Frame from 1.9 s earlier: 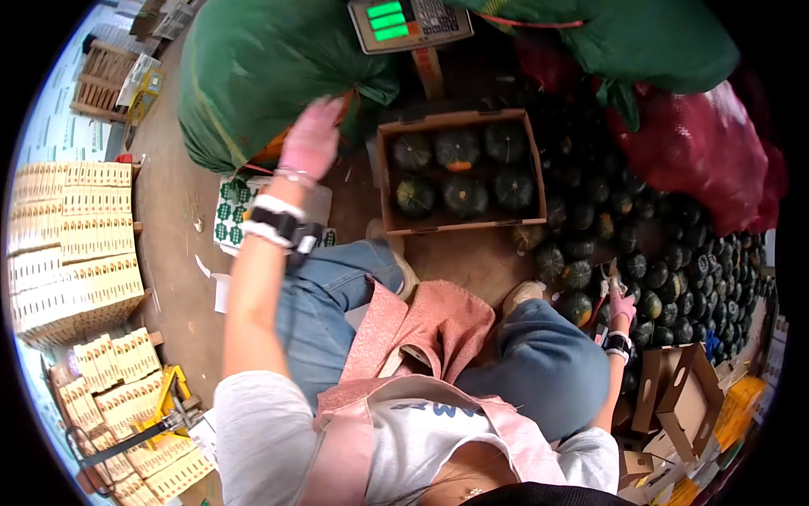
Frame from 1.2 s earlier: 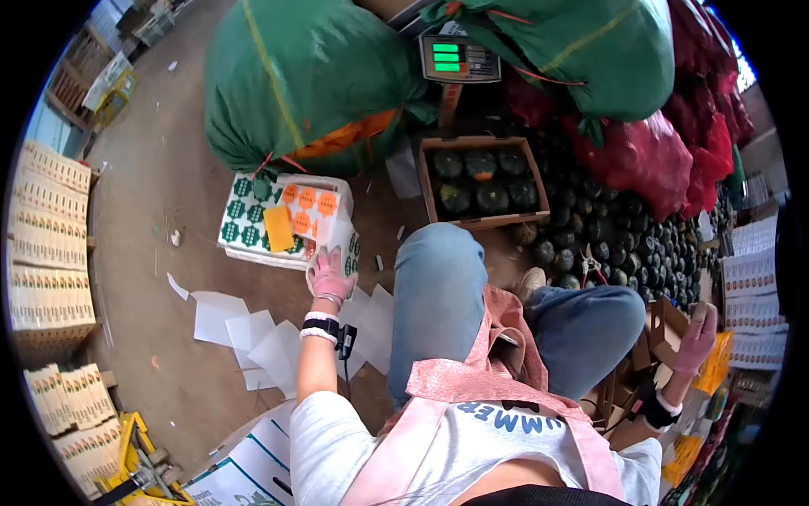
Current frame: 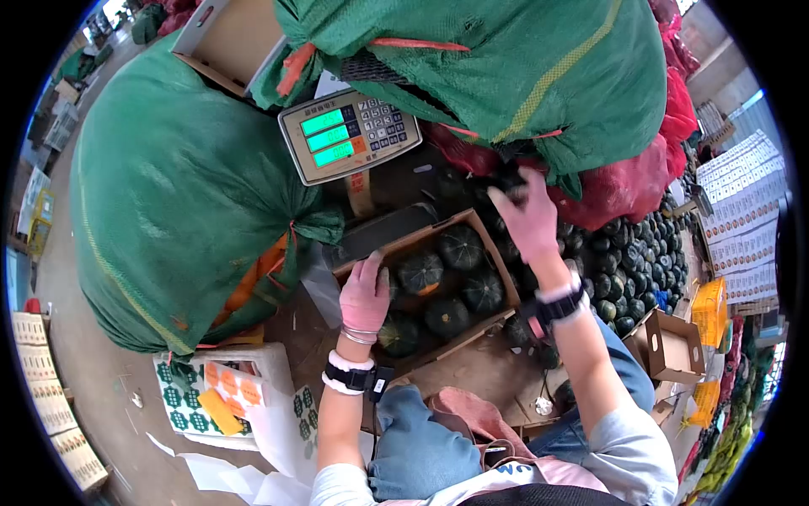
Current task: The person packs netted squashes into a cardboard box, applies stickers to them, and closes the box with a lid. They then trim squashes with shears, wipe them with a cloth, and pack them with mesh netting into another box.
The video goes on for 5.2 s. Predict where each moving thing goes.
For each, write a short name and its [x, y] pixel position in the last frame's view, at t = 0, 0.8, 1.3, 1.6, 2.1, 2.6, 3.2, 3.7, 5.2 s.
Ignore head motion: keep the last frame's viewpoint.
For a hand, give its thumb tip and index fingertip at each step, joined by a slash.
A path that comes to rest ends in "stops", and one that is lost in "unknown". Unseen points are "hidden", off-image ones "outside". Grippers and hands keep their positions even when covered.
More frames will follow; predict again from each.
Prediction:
dark green squash: [383, 286] [383, 286] [383, 286] [383, 286] [383, 286] [383, 286] [383, 286] [450, 310] [397, 297]
black foam mesh sleeve: [511, 185] [417, 359] [389, 376] [400, 379] [401, 385] [385, 394] [386, 289] [450, 299] [398, 294]
left hand: [383, 274]/[378, 252] [411, 368]/[397, 362] [375, 378]/[376, 366] [394, 392]/[387, 376] [401, 399]/[389, 385] [368, 377]/[371, 371] [373, 270]/[368, 260] [428, 285]/[422, 281] [401, 331]/[375, 264]
right hand: [496, 194]/[517, 178] [425, 368]/[432, 353] [422, 373]/[413, 360] [416, 385]/[404, 373] [409, 385]/[388, 353] [427, 389]/[409, 390] [399, 284]/[400, 277] [471, 279]/[474, 275] [426, 291]/[421, 272]

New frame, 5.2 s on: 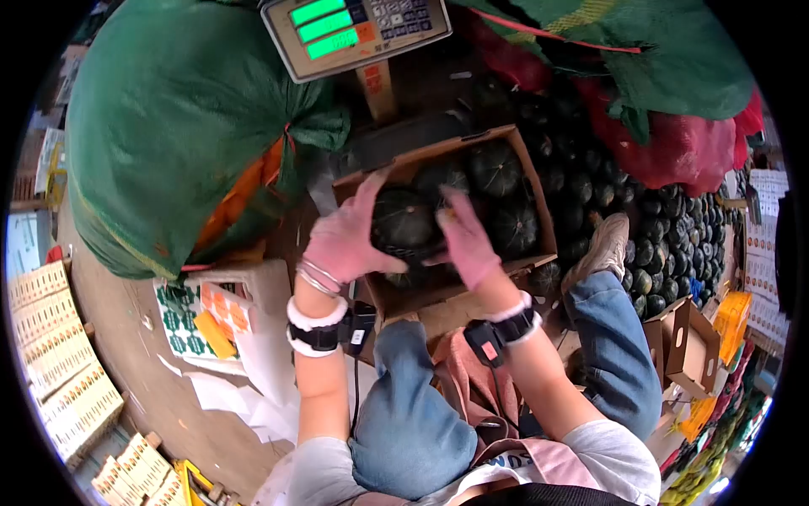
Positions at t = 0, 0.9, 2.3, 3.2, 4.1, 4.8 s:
dark green squash: [403, 220] [374, 211] [382, 212] stops
green squash with orange patch: [441, 181] [441, 181] [441, 181] [441, 181] [467, 227] [463, 262]
black foam mesh sleeve: [403, 218] [375, 211] [382, 213] stops
black foam mesh sleeve: hidden hidden [419, 301] [400, 355] [463, 242] [462, 265]
left hand: [402, 264]/[379, 177] [394, 241]/[402, 203] [377, 298]/[394, 279] [377, 365]/[385, 349] [440, 218]/[436, 205] [427, 226]/[426, 212]
right hand: [442, 216]/[440, 193] [558, 66]/[563, 62] [444, 308]/[434, 300] [422, 334]/[412, 325] [490, 225]/[494, 210] [499, 230]/[505, 228]

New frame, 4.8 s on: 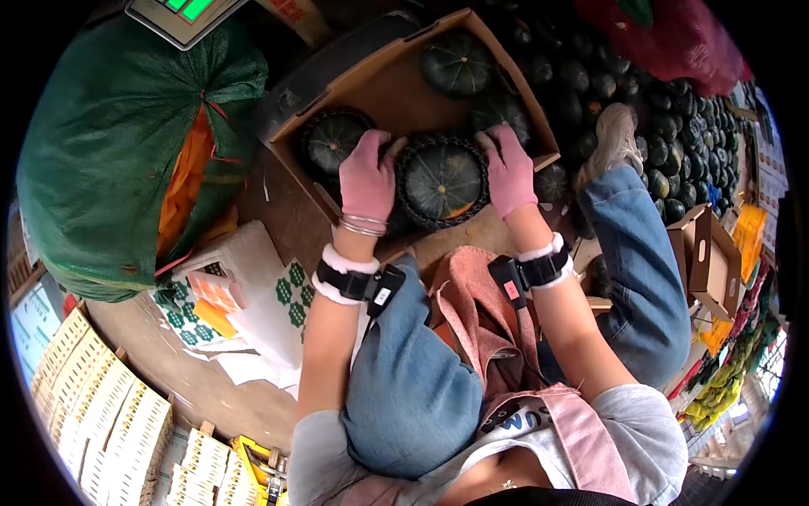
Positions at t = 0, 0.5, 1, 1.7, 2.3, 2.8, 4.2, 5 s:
green squash with orange patch: [441, 181] [439, 189] [439, 188] [439, 189] [440, 188] [440, 187] [412, 83] [393, 99]
black foam mesh sleeve: [441, 185] [439, 184] [439, 184] [439, 184] [441, 184] [440, 184] [410, 84] [392, 101]
left hand: [389, 147]/[384, 132] [432, 229]/[410, 158] [431, 234]/[407, 151] [433, 236]/[409, 153] [432, 236]/[409, 153] [433, 235]/[409, 153] [390, 152]/[346, 102] [322, 179]/[285, 167]
right hand: [480, 136]/[488, 132] [484, 195]/[469, 160] [483, 190]/[477, 152] [455, 178]/[455, 144] [457, 178]/[456, 142] [459, 176]/[456, 142] [409, 133]/[418, 45] [382, 143]/[361, 84]

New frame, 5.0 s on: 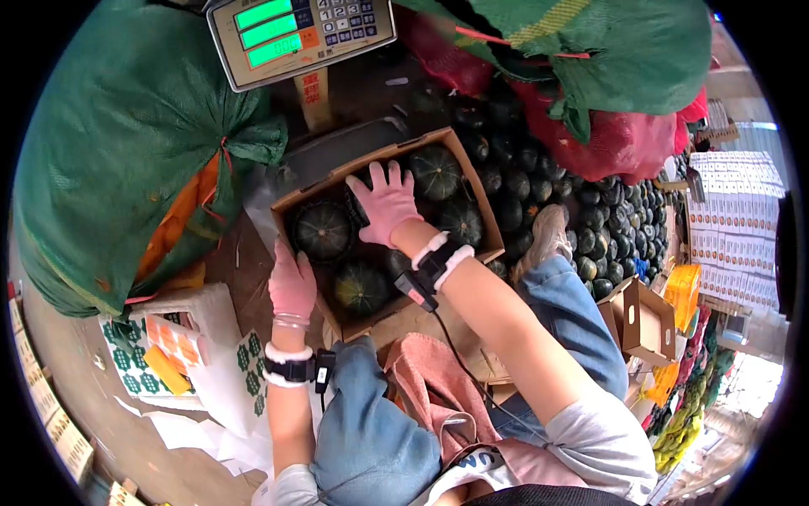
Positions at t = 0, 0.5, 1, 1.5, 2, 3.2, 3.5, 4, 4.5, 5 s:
green squash with yellowish patch: [362, 287] [362, 287] [345, 269] [339, 195] [341, 189] [338, 187] [338, 187] [338, 187] [338, 187] [382, 169]
black foam mesh sleeve: hidden hidden hidden hidden [551, 86] [385, 258] [398, 298] [396, 335] [347, 213] [393, 210]
left hand: [303, 255]/[272, 237] [294, 223]/[263, 204] [372, 292]/[360, 246] [360, 222]/[359, 185] [398, 240]/[396, 212] [359, 264]/[368, 251] [379, 290]/[385, 273] [375, 366]/[382, 349] [316, 189]/[302, 184] [385, 203]/[378, 190]
right hand: [361, 233]/[353, 178] [523, 55]/[584, 63] [541, 46]/[554, 41] [537, 134]/[539, 131] [527, 78]/[554, 78] [423, 258]/[416, 231] [415, 304]/[406, 288] [424, 311]/[415, 307] [389, 179]/[390, 179] [404, 210]/[400, 192]

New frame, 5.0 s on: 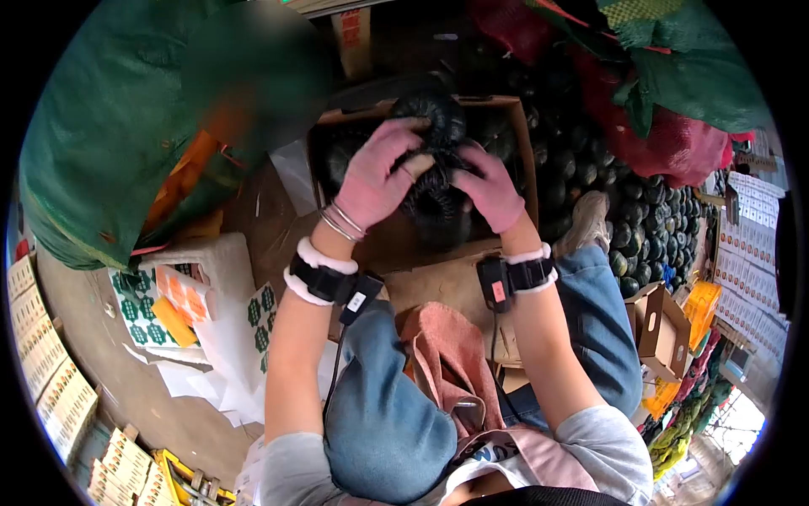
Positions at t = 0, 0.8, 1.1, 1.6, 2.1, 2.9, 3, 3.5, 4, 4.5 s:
green squash with yellowish patch: [427, 124] [440, 134] [444, 139] [450, 138] [453, 142] [375, 225] stops
dark green squash with yellow stem: [444, 225] [444, 225] [444, 225] [444, 225] [444, 225] [444, 225] [444, 225] [444, 225] [438, 216] [389, 144]
black foam mesh sleeve: [435, 171] [438, 142] [443, 144] [450, 138] [453, 142] [374, 228] stops
black foam mesh sleeve: hidden hidden hidden hidden hidden hidden hidden hidden [592, 75] [520, 208]
left hand: [426, 162]/[420, 147] [401, 123]/[395, 113] [396, 115]/[391, 111] [448, 173]/[434, 112] [441, 187]/[428, 100] [363, 251]/[363, 182] [345, 242]/[364, 193] [399, 242]/[405, 196] [465, 240]/[449, 181] [445, 201]/[425, 143]
right hand: [446, 172]/[442, 152] [473, 115]/[476, 102] [477, 105]/[473, 103] [486, 147]/[471, 114] [488, 159]/[480, 117] [406, 244]/[407, 189] [400, 247]/[403, 188] [558, 33]/[562, 26] [580, 136]/[579, 110] [535, 225]/[546, 215]

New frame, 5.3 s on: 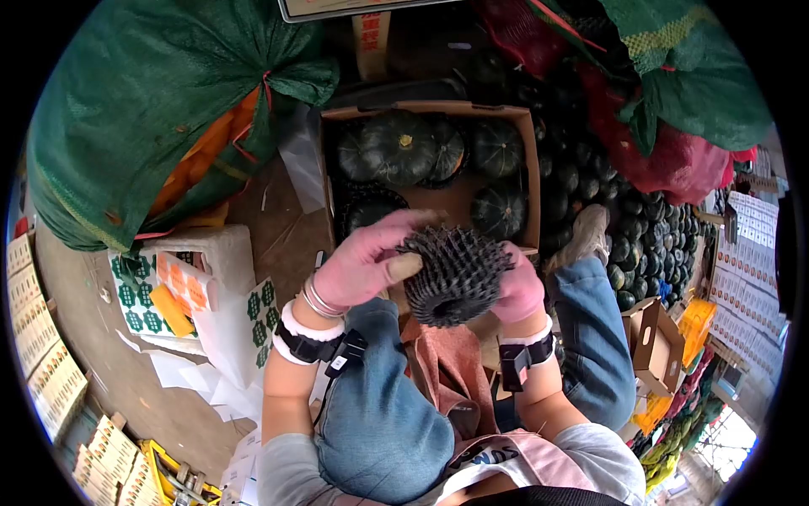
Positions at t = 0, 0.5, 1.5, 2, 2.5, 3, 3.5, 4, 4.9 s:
dark green squash with yellow stem: [399, 147] [399, 147] [399, 147] [434, 138] [445, 147] [450, 159] [445, 150] [472, 171] [449, 216]
black foam mesh sleeve: [453, 275] [446, 315] [405, 230] [431, 160] [441, 149] [448, 153] [443, 153] [471, 174] [447, 218]
left hand: [424, 263]/[437, 249] [407, 341]/[416, 326] [373, 210]/[367, 195] [404, 139]/[394, 126] [404, 110]/[396, 113] [432, 175]/[441, 147] [430, 172]/[415, 117] [465, 248]/[456, 141] [403, 245]/[401, 197]
right hand: [474, 290]/[468, 262] [470, 298]/[464, 283] [451, 222]/[440, 207] [466, 147]/[469, 132] [477, 115]/[478, 116] [484, 174]/[474, 146] [479, 155]/[469, 121] [476, 181]/[507, 149] [437, 248]/[449, 187]

